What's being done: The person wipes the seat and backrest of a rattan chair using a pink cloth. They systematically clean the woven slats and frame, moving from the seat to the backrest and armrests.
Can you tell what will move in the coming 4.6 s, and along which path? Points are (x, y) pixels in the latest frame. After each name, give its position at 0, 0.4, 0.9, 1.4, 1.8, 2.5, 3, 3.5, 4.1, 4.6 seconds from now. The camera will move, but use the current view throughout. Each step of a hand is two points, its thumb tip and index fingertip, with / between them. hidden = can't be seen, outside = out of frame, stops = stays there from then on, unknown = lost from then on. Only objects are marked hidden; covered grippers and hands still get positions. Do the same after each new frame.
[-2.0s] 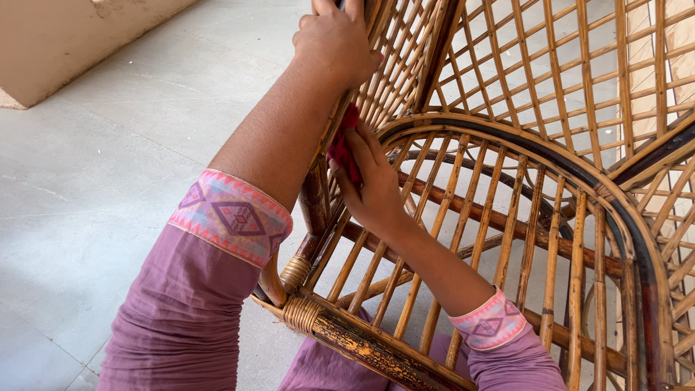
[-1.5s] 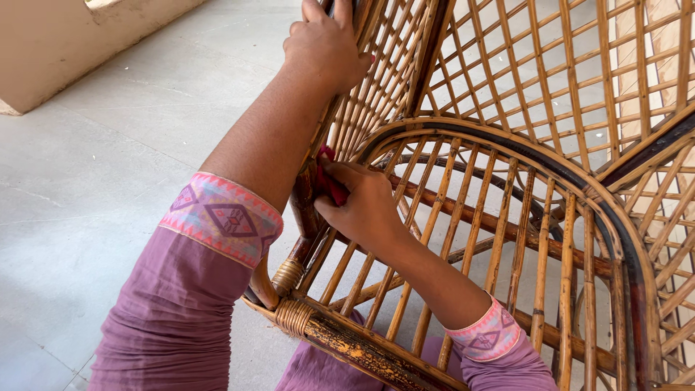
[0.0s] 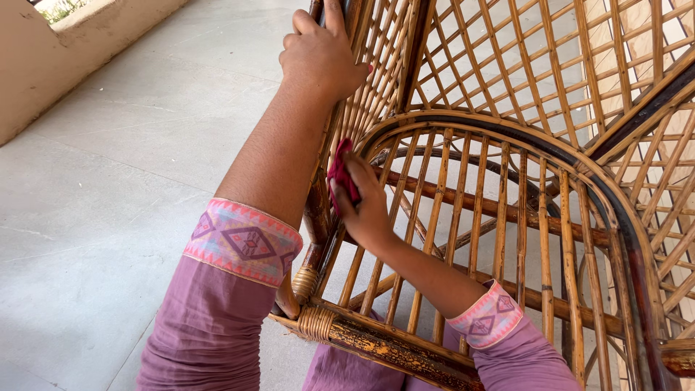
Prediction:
pink cloth: (342, 176) (342, 196) (350, 210) (356, 153) (376, 84) (343, 205) (385, 65) (389, 26) (353, 180) (368, 134)
left hand: (366, 71)/outside (363, 69)/outside (367, 78)/outside (373, 69)/(332, 2) (375, 63)/(335, 17) (378, 57)/(340, 23) (373, 60)/outside (371, 70)/outside (353, 78)/outside (360, 83)/outside
right hand: (337, 186)/(341, 155) (340, 221)/(341, 187) (353, 225)/(341, 198) (347, 163)/(349, 142) (366, 96)/(367, 76) (348, 219)/(340, 196) (378, 72)/(379, 49) (381, 34)/(381, 6) (356, 190)/(349, 171) (361, 142)/(363, 125)

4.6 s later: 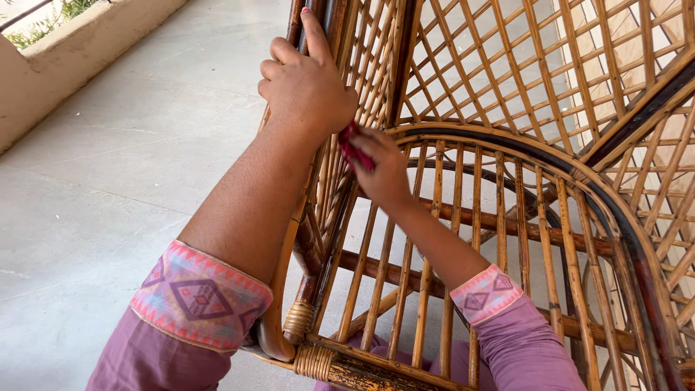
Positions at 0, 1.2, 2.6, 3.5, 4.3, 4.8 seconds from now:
pink cloth: (354, 147) (348, 170) outside (357, 29) (340, 140) (330, 195)
left hand: (340, 97)/(296, 10) (336, 93)/(297, 12) (335, 87)/(288, 18) (331, 65)/(281, 17) (329, 52)/(281, 15) (334, 58)/(285, 17)
right hand: (347, 155)/(348, 138) (344, 186)/(344, 169) outside (360, 50)/(355, 30) (338, 148)/(338, 133) (332, 203)/(331, 187)

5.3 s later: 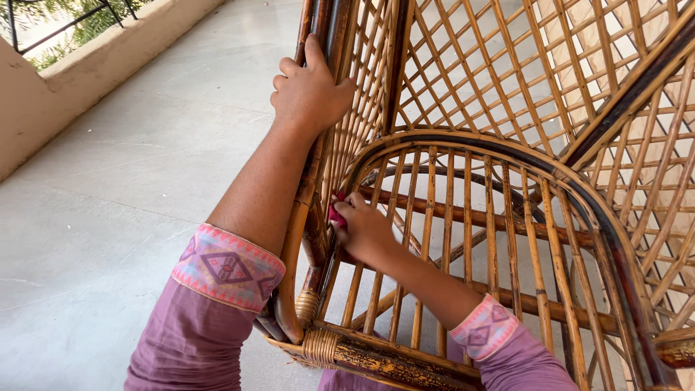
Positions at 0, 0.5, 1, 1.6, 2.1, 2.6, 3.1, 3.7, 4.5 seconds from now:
pink cloth: (338, 212) (342, 196) (355, 160) (349, 184) (364, 116) (377, 14) (367, 41) (352, 147) (385, 39)
left hand: (346, 85)/(305, 37) (347, 85)/(302, 38) (348, 75)/(304, 43) (349, 79)/(304, 45) (352, 82)/(302, 47) (349, 83)/(298, 46) (347, 81)/(292, 46) (348, 90)/(295, 43) (353, 100)/(303, 50)
right hand: (336, 228)/(338, 213) (342, 210)/(342, 193) (347, 160)/(350, 153) (345, 183)/(345, 175) (363, 120)/(363, 106) (377, 21)/(377, 6) (376, 45)/(370, 38) (349, 149)/(347, 143) (388, 50)/(386, 17)

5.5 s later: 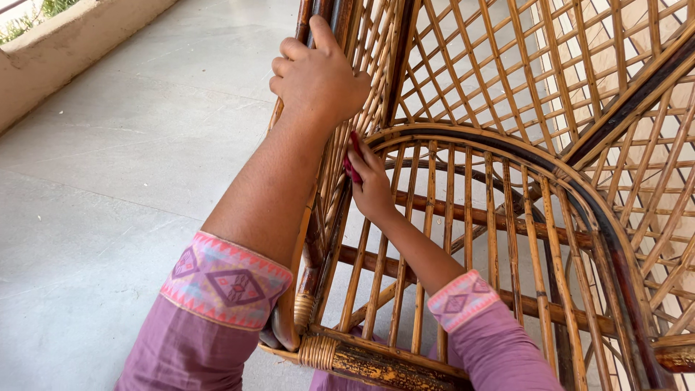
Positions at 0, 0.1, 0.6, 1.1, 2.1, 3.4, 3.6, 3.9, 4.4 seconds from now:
pink cloth: (353, 159) (355, 169) (391, 82) (372, 123) (391, 248) (561, 353) (559, 357) (567, 366) (562, 363)
left hand: (357, 79)/(307, 17) (358, 81)/(308, 17) (364, 83)/(311, 23) (361, 83)/(306, 20) (353, 100)/(319, 7) (359, 84)/outside (352, 81)/outside (358, 78)/(326, 43) (352, 77)/(324, 32)
right hand: (354, 175)/(347, 145) (357, 183)/(344, 155) (389, 89)/(399, 56) (362, 136)/(376, 102) (406, 267)/(380, 239) (565, 382)/(554, 338) (565, 383)/(554, 341) (573, 389)/(560, 350) (564, 382)/(551, 346)

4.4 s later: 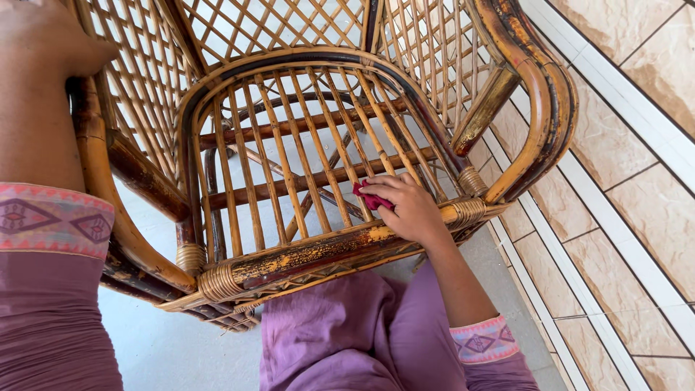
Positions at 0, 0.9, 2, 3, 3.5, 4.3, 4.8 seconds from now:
pink cloth: (374, 195) (375, 183) (482, 110) (467, 58) (465, 98) (459, 68) (458, 110)
left hand: (112, 52)/(55, 17) (104, 78)/(95, 95) (472, 170)/(476, 93) (453, 84)/(466, 51) (454, 123)/(464, 97) (450, 91)/(464, 52) (446, 130)/(462, 96)
right hand: (380, 206)/(364, 188) (372, 207)/(362, 182) (491, 135)/(494, 114) (509, 81)/(532, 41) stops

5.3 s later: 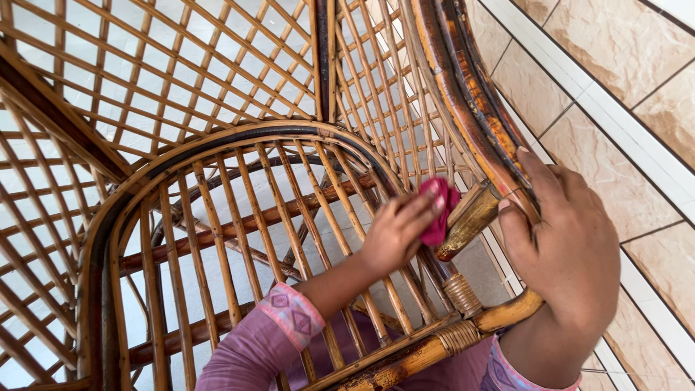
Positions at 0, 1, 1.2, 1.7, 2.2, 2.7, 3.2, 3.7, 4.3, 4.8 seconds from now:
pink cloth: (437, 211) (421, 149) (415, 160) (416, 169) (421, 167) (424, 174) (433, 180) (407, 97) (394, 35) outside
left hand: (423, 229)/(440, 196) (406, 167)/(432, 140) (406, 177)/(432, 151) (402, 190)/(427, 165) (409, 189)/(430, 162) (406, 194)/(430, 165) (422, 203)/(440, 174) (401, 116)/(418, 89) (388, 51)/(400, 14) outside
right hand: (507, 205)/(526, 152) (510, 197)/(524, 152) (499, 187)/(518, 149) (500, 193)/(533, 148) (497, 190)/(536, 142) (501, 192)/(532, 149) (519, 193)/(539, 143) (518, 208)/(533, 154) (519, 207)/(536, 148) (520, 203)/(536, 143)

